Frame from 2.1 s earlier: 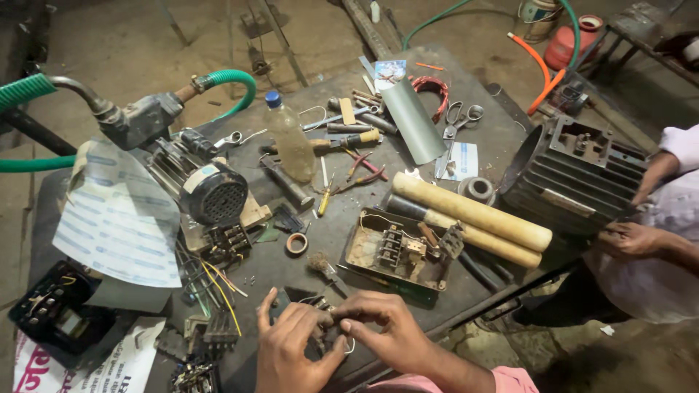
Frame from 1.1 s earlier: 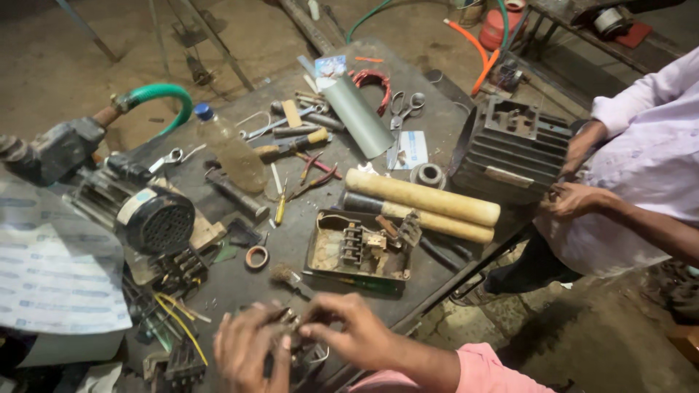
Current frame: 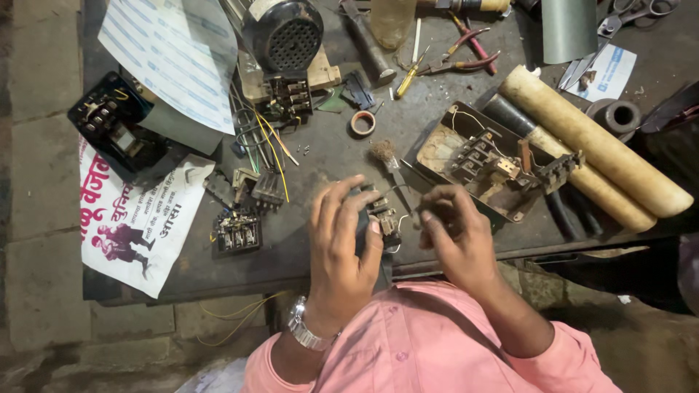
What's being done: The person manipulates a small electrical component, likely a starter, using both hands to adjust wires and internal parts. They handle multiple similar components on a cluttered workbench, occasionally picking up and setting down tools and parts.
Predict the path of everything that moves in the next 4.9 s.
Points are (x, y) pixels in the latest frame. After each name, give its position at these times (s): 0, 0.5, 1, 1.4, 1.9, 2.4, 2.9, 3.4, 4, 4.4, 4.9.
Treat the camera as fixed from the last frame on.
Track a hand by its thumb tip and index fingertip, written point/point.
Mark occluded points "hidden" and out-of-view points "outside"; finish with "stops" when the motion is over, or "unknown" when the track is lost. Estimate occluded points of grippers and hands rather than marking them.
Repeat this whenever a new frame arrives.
small black electrical starter with white wire: (377, 226) (377, 220) (385, 221) (383, 217) (380, 212) (386, 220) (383, 214) (381, 210) (379, 207) (364, 210) (351, 208)
left hand: (374, 224)/(373, 194) (375, 224)/(377, 198) (376, 227)/(379, 200) (379, 222)/(380, 193) (377, 213)/(373, 189) (371, 215)/(370, 192) (376, 204)/(375, 179) (373, 196)/(370, 177) (369, 197)/(366, 180) (344, 192)/(342, 175) (327, 185)/(338, 165)
right hand: (427, 218)/(424, 211) (397, 226)/(396, 213) (441, 212)/(440, 212) (398, 229)/(398, 210) (384, 216)/(391, 210) (442, 206)/(429, 187) (403, 220)/(401, 210) (391, 214)/(395, 197) (395, 207)/(400, 187) (388, 211)/(396, 191) (387, 213)/(394, 195)

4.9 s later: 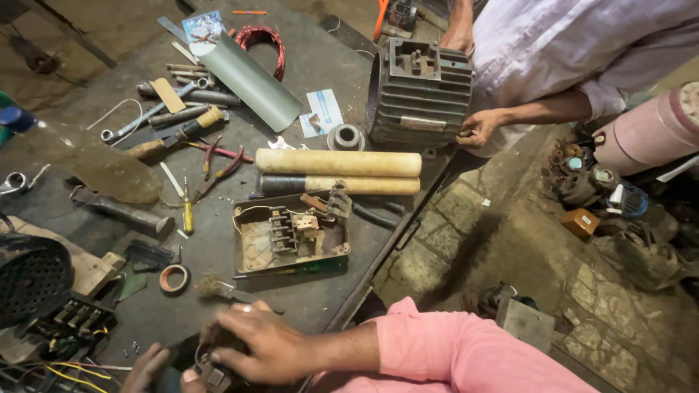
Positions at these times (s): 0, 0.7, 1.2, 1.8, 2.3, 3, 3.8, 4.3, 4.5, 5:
left hand: (178, 363)/(174, 336) (162, 358)/(154, 333) (180, 330)/(169, 308) (177, 351)/(161, 339) (183, 369)/(157, 358) (194, 367)/(167, 355) (190, 368)/(167, 355) (192, 370)/(164, 355) (191, 368)/(162, 356) (192, 371)/(159, 358)
right hand: (217, 360)/(214, 338) (221, 361)/(216, 352) (215, 359)/(213, 344) (215, 354)/(217, 335) (210, 365)/(205, 343) (216, 364)/(211, 345) (212, 356)/(209, 335) (216, 363)/(204, 335) (207, 360)/(202, 336) (201, 359)/(200, 330)

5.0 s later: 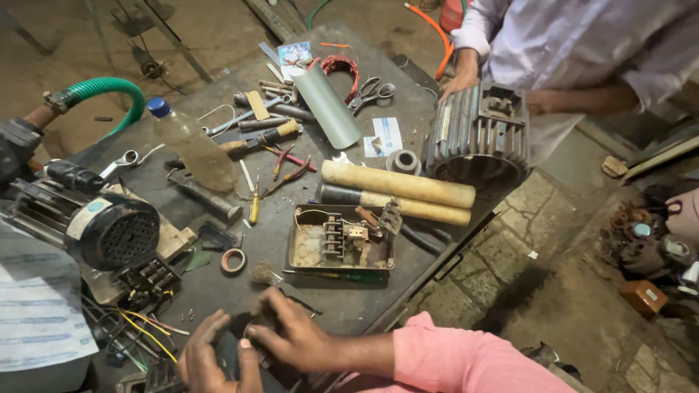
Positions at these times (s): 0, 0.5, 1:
left hand: (244, 340)/(222, 321) (250, 340)/(231, 318) (252, 338)/(237, 316)
right hand: (254, 332)/(257, 307) (274, 338)/(272, 320) (276, 339)/(273, 323)

